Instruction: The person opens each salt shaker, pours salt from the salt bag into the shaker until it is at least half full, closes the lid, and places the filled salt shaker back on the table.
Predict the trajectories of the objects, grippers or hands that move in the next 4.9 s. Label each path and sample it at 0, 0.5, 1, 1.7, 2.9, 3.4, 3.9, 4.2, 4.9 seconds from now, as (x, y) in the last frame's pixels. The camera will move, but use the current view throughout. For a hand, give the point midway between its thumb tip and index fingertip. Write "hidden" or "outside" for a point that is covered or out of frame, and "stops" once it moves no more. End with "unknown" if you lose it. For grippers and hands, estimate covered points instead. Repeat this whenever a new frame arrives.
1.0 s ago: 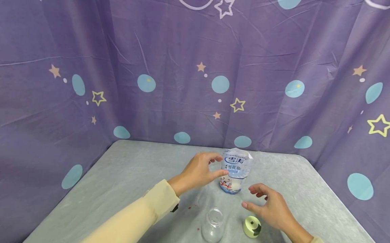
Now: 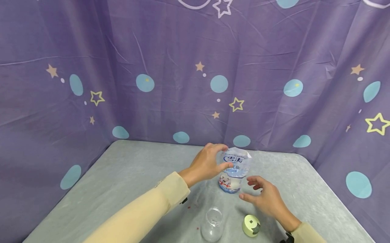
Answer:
blue and white salt bag: (233, 171) (233, 171) (234, 171) (234, 173) (236, 176) (239, 177) (241, 182) (242, 184) (244, 189)
left hand: (226, 157) (228, 153) (231, 153) (230, 159) (221, 161) (219, 164) (216, 170) (215, 174) (214, 182)
right hand: (238, 187) (236, 185) (232, 187) (232, 189) (239, 189) (246, 191) (252, 195) (254, 196) (259, 198)

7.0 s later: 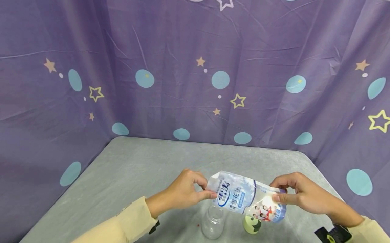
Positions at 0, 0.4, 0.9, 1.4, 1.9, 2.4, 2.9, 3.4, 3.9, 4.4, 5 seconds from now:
left hand: (207, 198) (206, 200) (206, 203) (206, 204) stops
right hand: (268, 198) (269, 197) (268, 194) (268, 193) (267, 193) (264, 190) (262, 188) (261, 188) (259, 188) stops

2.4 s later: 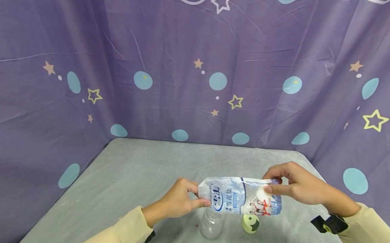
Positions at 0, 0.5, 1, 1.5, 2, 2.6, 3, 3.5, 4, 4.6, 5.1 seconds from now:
right hand: (261, 189) (258, 187) (257, 187) (255, 187) (255, 186) (255, 185) (255, 186) (254, 184) stops

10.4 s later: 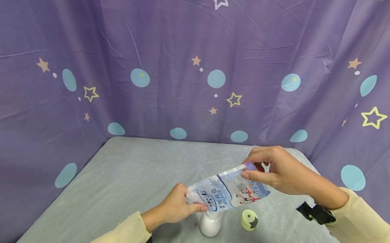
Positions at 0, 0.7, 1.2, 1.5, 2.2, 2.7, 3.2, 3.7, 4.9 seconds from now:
blue and white salt bag: (227, 190) (230, 190) (232, 190) (234, 190) (235, 191) (236, 191) (237, 192) (238, 194) (235, 194)
left hand: (203, 207) (204, 207) (204, 206) (203, 206) (201, 202) (202, 199) (202, 197) (203, 194) (209, 181)
right hand: (239, 176) (242, 177) (248, 177) (249, 178) (255, 182) (258, 184) (259, 189) (259, 199) (252, 207)

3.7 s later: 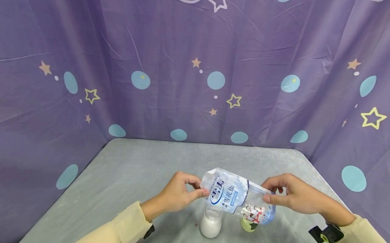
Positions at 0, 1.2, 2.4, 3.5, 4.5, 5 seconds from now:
blue and white salt bag: (238, 195) (234, 195) (224, 185) (218, 178) stops
left hand: (203, 194) (209, 181) (211, 170) (214, 159) (213, 159) (203, 159)
right hand: (259, 199) (251, 207) (232, 193) (225, 187) (226, 190) (230, 189)

